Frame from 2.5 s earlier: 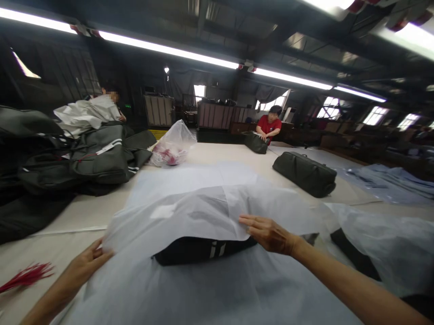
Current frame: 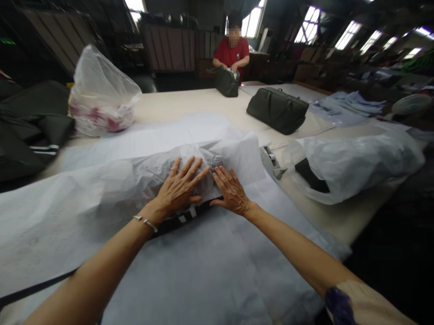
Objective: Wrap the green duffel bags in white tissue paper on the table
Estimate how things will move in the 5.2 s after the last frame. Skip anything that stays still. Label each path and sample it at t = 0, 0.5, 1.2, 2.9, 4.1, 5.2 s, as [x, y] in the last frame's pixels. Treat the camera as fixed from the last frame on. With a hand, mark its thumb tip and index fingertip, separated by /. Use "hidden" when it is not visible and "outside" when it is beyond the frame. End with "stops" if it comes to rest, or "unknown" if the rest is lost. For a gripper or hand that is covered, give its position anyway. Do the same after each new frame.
white tissue paper sheet: [173, 194] [168, 214] [170, 228] [169, 177] [166, 198] [149, 196]
left hand: [201, 200]/[208, 169] [203, 198]/[209, 169] [204, 197]/[208, 168] [185, 168]/[189, 164] [162, 249]/[126, 240] [15, 195]/[15, 197]
right hand: [210, 202]/[213, 174] outside/[270, 322] [273, 322]/[258, 311] [186, 148]/[183, 152] [189, 153]/[196, 152] [184, 154]/[194, 151]

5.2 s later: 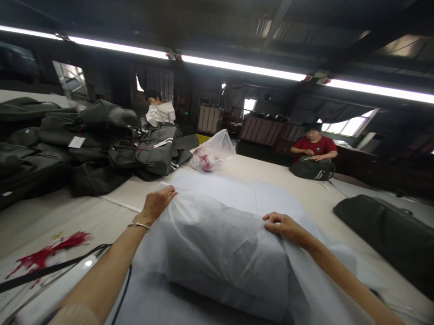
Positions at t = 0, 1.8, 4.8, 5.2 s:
piece of clear tape: hidden hidden outside [269, 226]
left hand: [175, 191]/[172, 191] [268, 253]/[265, 232] [269, 250]/[267, 233] [273, 256]/[271, 235]

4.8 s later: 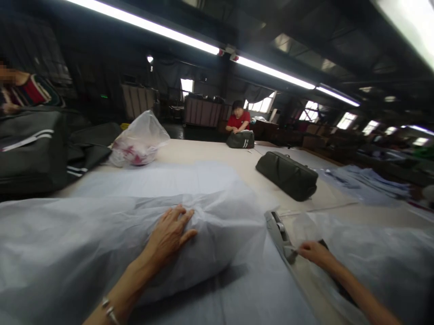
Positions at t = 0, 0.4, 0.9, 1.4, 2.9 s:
white tissue paper sheet: [149, 248] [130, 251] [130, 257] [141, 248] [106, 285]
piece of clear tape: [292, 249] [188, 206] [188, 211] [192, 206] hidden
left hand: [194, 228]/[193, 212] [197, 232]/[196, 213] [200, 235]/[198, 214] [200, 237]/[198, 215] outside
right hand: [283, 230]/[289, 234] [194, 212]/[194, 214] [189, 214]/[190, 210] [188, 202]/[180, 186] outside/[42, 241]

